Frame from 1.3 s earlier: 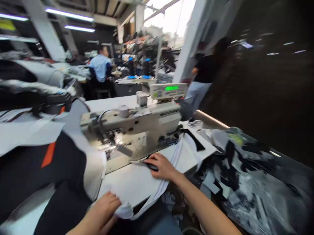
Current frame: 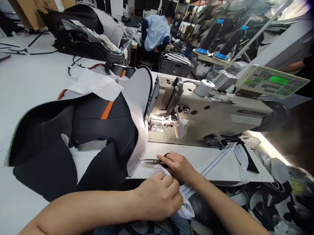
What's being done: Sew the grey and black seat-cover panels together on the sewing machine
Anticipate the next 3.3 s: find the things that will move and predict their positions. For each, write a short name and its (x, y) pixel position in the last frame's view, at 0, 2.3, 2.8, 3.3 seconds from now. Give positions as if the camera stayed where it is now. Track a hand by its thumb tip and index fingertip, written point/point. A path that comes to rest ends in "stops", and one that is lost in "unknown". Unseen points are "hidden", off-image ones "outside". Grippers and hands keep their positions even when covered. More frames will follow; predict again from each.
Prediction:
black and grey seat cover with orange stripe: (86, 127) (86, 117) (49, 122) outside
white fabric strip with blue stripes: (213, 166) (233, 149) (233, 149) hidden
right hand: (167, 163)/(158, 156) (130, 141)/(124, 132) (119, 159)/(112, 149) (125, 158)/(119, 155)

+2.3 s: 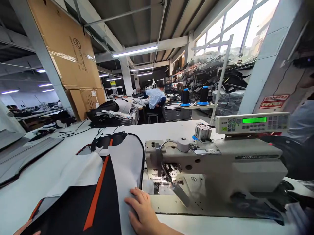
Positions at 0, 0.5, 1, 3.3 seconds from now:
black and grey seat cover with orange stripe: (91, 189) (64, 199) (30, 210) outside
right hand: (132, 214)/(124, 201) outside/(112, 230) outside outside

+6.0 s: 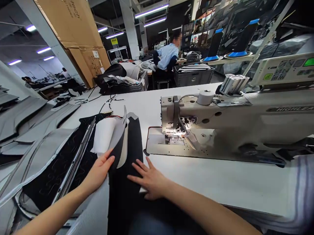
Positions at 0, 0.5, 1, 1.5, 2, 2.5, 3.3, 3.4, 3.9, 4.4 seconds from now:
black and grey seat cover with orange stripe: (61, 166) (61, 166) (61, 166) (61, 166) (61, 166) (61, 166) (61, 166) (61, 166) (61, 166) (114, 148)
grey mesh and black fabric panel: (115, 186) (139, 183) (140, 173) (152, 188) (153, 187) (153, 186) (155, 190) (155, 189) (153, 194) (157, 191)
left hand: (116, 155)/(117, 148) (148, 164)/(148, 167) (147, 138)/(149, 131) (165, 146)/(168, 143) (165, 145)/(166, 143) (165, 145)/(167, 143) (167, 143)/(168, 142) (167, 142)/(168, 142) (165, 172)/(167, 152) (167, 159)/(169, 144)
right hand: (139, 207)/(123, 191) (143, 202)/(142, 197) (152, 188)/(147, 177) (158, 195)/(152, 189) (161, 194)/(154, 188) (160, 196)/(154, 189) (162, 196)/(157, 191) (162, 200)/(156, 194) (156, 217)/(152, 209) (161, 209)/(156, 204)

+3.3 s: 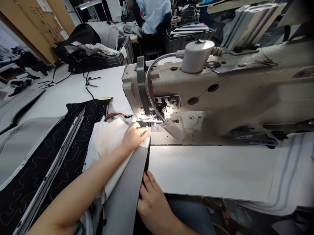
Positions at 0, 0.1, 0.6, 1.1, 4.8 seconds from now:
black and grey seat cover with orange stripe: (59, 160) (59, 160) (59, 160) (67, 149) (91, 120)
grey mesh and black fabric panel: (128, 189) (128, 188) (125, 195) (130, 190) (135, 153)
left hand: (146, 130)/(148, 129) (147, 129)/(149, 129) (141, 167)/(145, 142) (144, 151)/(149, 131) (133, 166)/(141, 145)
right hand: (136, 193)/(130, 189) (136, 197)/(130, 193) (128, 219)/(125, 209) (134, 209)/(130, 203) (136, 219)/(121, 207)

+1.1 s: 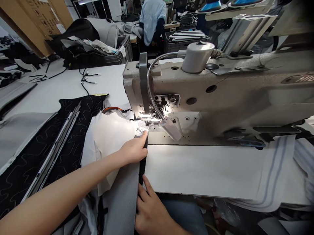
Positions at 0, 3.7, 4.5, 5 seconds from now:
black and grey seat cover with orange stripe: (59, 147) (86, 117) (68, 135) (71, 132)
grey mesh and black fabric panel: (125, 189) (132, 152) (120, 184) (121, 182)
left hand: (141, 149)/(146, 131) (129, 165)/(138, 144) (138, 156)/(143, 138) (140, 153)/(144, 133)
right hand: (129, 209)/(124, 203) (131, 219)/(115, 206) (123, 207)/(121, 206) (126, 198)/(122, 198)

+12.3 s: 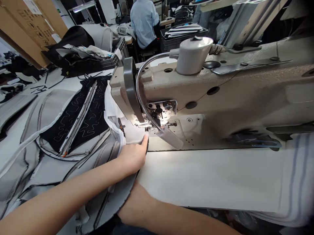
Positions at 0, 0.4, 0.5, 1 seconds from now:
grey mesh and black fabric panel: (130, 176) (127, 181) (127, 180) (124, 194)
right hand: (109, 199)/(101, 193) (108, 205)/(100, 199) (110, 207)/(103, 200) (138, 203)/(130, 195)

